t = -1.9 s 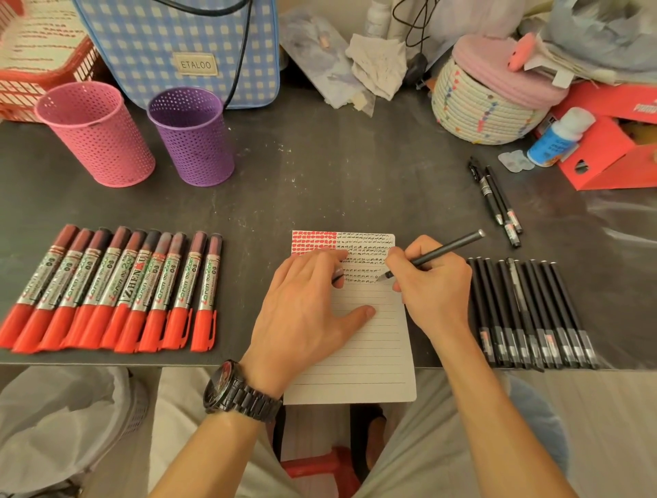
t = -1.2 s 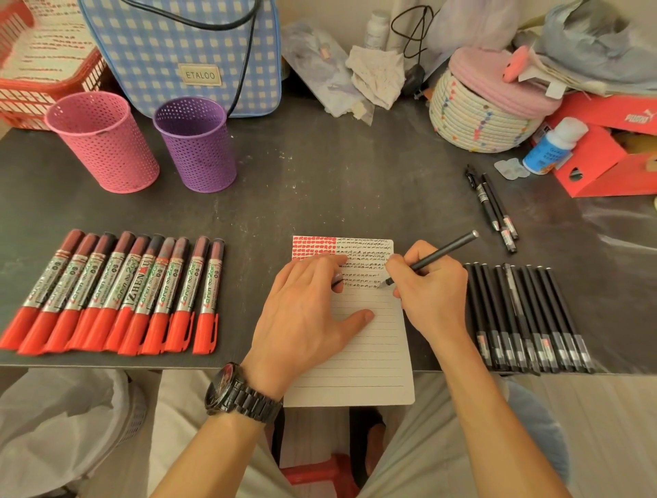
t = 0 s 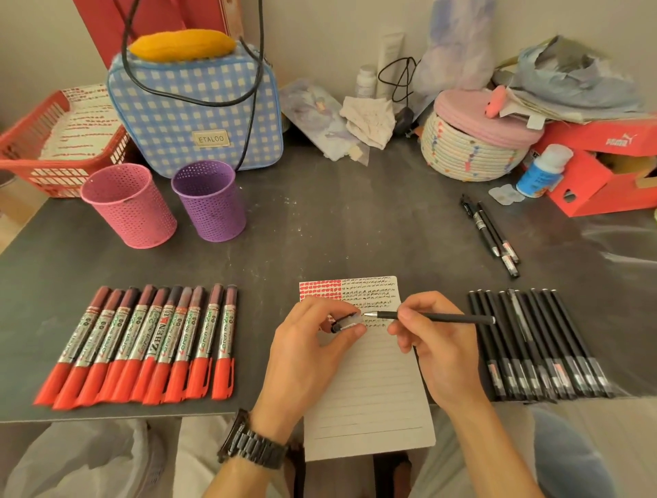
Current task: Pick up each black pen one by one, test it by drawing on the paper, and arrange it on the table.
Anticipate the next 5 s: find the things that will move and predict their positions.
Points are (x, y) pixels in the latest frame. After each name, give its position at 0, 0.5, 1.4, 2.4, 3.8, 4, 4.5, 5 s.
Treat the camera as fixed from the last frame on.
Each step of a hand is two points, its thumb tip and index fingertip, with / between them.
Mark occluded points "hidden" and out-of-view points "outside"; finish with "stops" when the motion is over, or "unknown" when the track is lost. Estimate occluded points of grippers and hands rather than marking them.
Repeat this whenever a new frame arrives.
black capped gel pen: (431, 317) (409, 321) (399, 320) (615, 282) (592, 346) stops
black retractable pen with silver band: (480, 225) (480, 225) (480, 225) (480, 225) (480, 225) (480, 225) (470, 227) (388, 297)
clear pen cap: (346, 321) (345, 327) (348, 326) (558, 298) hidden hidden hidden hidden
right hand: (405, 309)/(398, 309) (388, 316)/(386, 318) (379, 308)/(372, 312) (581, 278)/(566, 283) (552, 282)/(554, 279) (496, 245)/(498, 238) (476, 236)/(484, 233) (362, 310)/(352, 304)

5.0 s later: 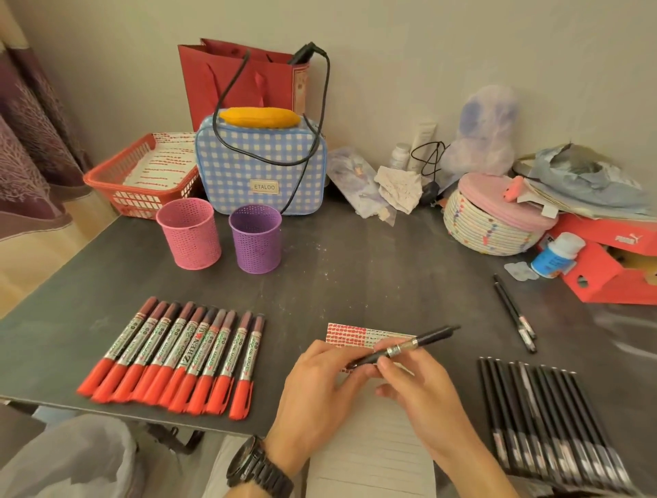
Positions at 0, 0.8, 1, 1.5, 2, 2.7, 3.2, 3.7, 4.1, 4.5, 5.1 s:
black retractable pen with silver band: (402, 347) (442, 369) (470, 357) (456, 363) (456, 362) (458, 360) (469, 355) (461, 321) (482, 336) (487, 359) outside
left hand: (372, 368)/(374, 344) (390, 388)/(379, 345) (394, 396)/(376, 345) (389, 394)/(372, 357) (391, 393)/(373, 355) (392, 393)/(375, 351) (383, 366)/(374, 331) (420, 320)/(424, 310) (443, 321)/(453, 314) (464, 323)/(467, 325) outside
right hand: (377, 356)/(369, 348) (421, 339)/(396, 346) (439, 331)/(431, 346) (417, 351)/(427, 377) (419, 352)/(427, 378) (421, 353)/(428, 378) (455, 333)/(424, 352) (579, 317)/(477, 309) (578, 329)/(525, 331) (561, 379)/(559, 369) outside

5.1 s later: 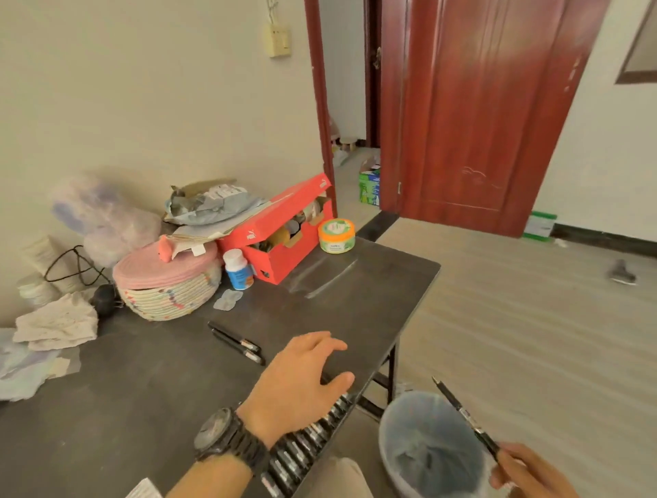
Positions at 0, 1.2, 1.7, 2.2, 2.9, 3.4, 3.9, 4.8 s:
black retractable pen with silver band: (470, 421) (419, 464) (419, 464) hidden hidden hidden hidden hidden
black capped gel pen: (237, 347) (237, 347) (237, 347) (237, 347) (221, 349) (149, 488) outside outside
left hand: (355, 369)/(352, 337) (387, 342)/(380, 309) (293, 356)/(289, 327) outside outside outside outside outside
right hand: (497, 478)/(488, 479) (419, 485)/(423, 479) (419, 387)/(414, 380) (237, 358)/(235, 354) (225, 361)/(227, 347) outside outside outside

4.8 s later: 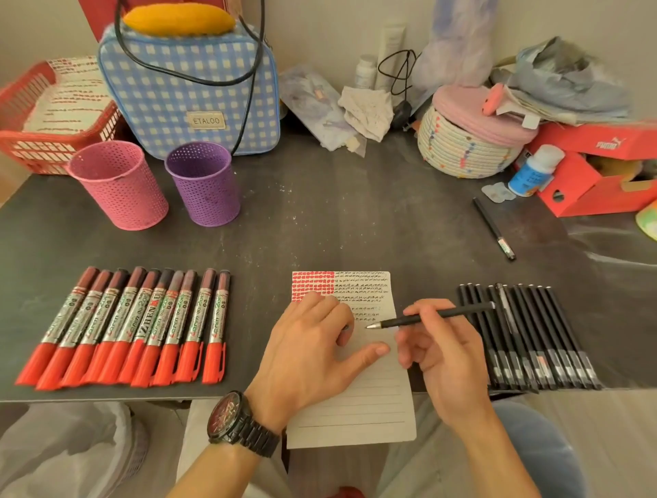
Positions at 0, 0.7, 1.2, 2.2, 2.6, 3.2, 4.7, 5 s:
black capped gel pen: (431, 315) (431, 296) (426, 297) (428, 294) (456, 295) (427, 304) (399, 310) (468, 288)
clear pen cap: hidden hidden hidden hidden hidden (336, 304) hidden (414, 293)
left hand: (384, 339)/(337, 342) (374, 342)/(341, 325) (374, 342)/(340, 326) (373, 342)/(338, 326) (346, 315)/(341, 322) (344, 310)/(351, 299) (359, 326)/(373, 306) (358, 330)/(347, 291)
right hand: (421, 304)/(403, 315) (392, 288)/(402, 314) (390, 289)/(402, 315) (394, 289)/(404, 311) (430, 265)/(415, 290) (409, 292)/(405, 300) (366, 308)/(372, 311) (434, 290)/(428, 285)

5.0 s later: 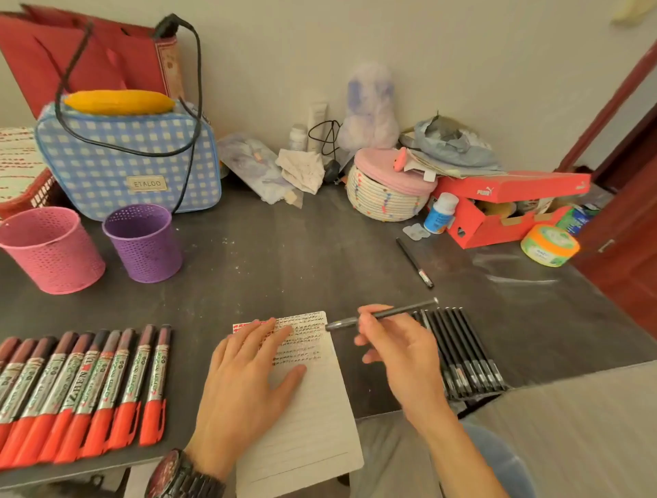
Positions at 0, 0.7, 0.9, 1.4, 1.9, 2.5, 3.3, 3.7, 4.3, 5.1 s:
black capped gel pen: (382, 314) (494, 352) stops
black capped gel pen: (415, 263) (415, 263) (415, 263) (408, 256) (360, 291) (326, 355) (375, 317) (361, 322) (360, 321) (361, 338)
clear pen cap: (342, 324) (507, 379) (508, 382) hidden hidden hidden hidden hidden hidden hidden
clear pen cap: hidden hidden hidden hidden (337, 315) (290, 368) (276, 351) (277, 349) stops
left hand: (299, 367)/(289, 331) (299, 367)/(291, 344) (299, 366)/(291, 344) (302, 366)/(291, 318) (300, 355)/(289, 316) (302, 352)/(277, 383) (308, 369)/(284, 347) (307, 370)/(277, 360) (308, 370)/(278, 360) (281, 343)/(285, 345)
right hand: (358, 320)/(354, 316) (492, 340)/(486, 331) (482, 319)/(479, 317) (404, 266)/(416, 255) (355, 296)/(351, 290) (318, 357)/(311, 357) (335, 306)/(350, 338) (328, 324)/(342, 346) (330, 326)/(342, 348) (342, 325)/(333, 331)

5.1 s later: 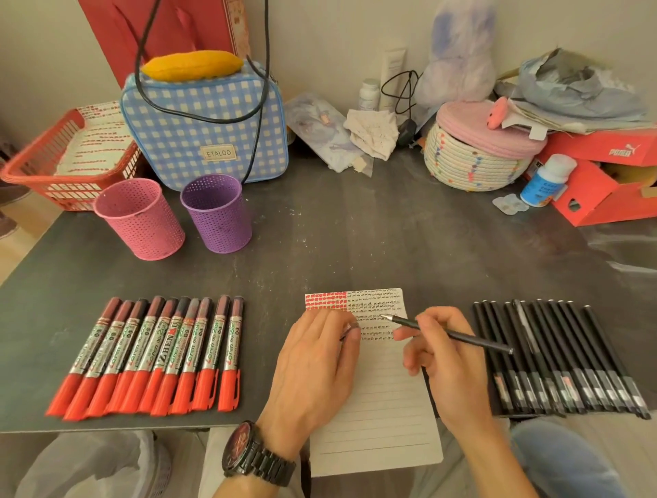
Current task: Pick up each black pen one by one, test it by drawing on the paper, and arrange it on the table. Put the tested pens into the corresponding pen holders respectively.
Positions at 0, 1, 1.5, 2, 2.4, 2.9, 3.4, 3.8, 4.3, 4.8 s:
black capped gel pen: (448, 334) (486, 328) (656, 359) hidden hidden hidden hidden hidden hidden hidden
clear pen cap: (348, 330) (443, 354) hidden hidden hidden hidden hidden hidden hidden hidden
bunch of black gel pens: (513, 356) (513, 356) (513, 356) (492, 356) (477, 335) (331, 253) (138, 166) (164, 146) (209, 188) (177, 182)
bunch of black gel pens: (585, 356) (585, 356) (585, 356) (585, 359) (561, 349) (486, 299) (266, 146) (227, 139) (219, 179) (198, 176)
left hand: (351, 328)/(355, 329) (374, 352)/(372, 322) (530, 344)/(465, 332) (528, 333)/(474, 311) (495, 326)/(473, 312) (369, 211)/(353, 228) (119, 112)/(143, 123) (168, 117)/(173, 123) (190, 118)/(206, 130) (130, 236)/(129, 216)
right hand: (423, 315)/(412, 322) (468, 305)/(462, 342) (594, 328)/(634, 344) (540, 337)/(604, 316) (542, 338)/(571, 328) (456, 267)/(455, 266) (252, 107)/(252, 120) (211, 105)/(214, 99) (217, 138)/(205, 122) (256, 216)/(248, 200)

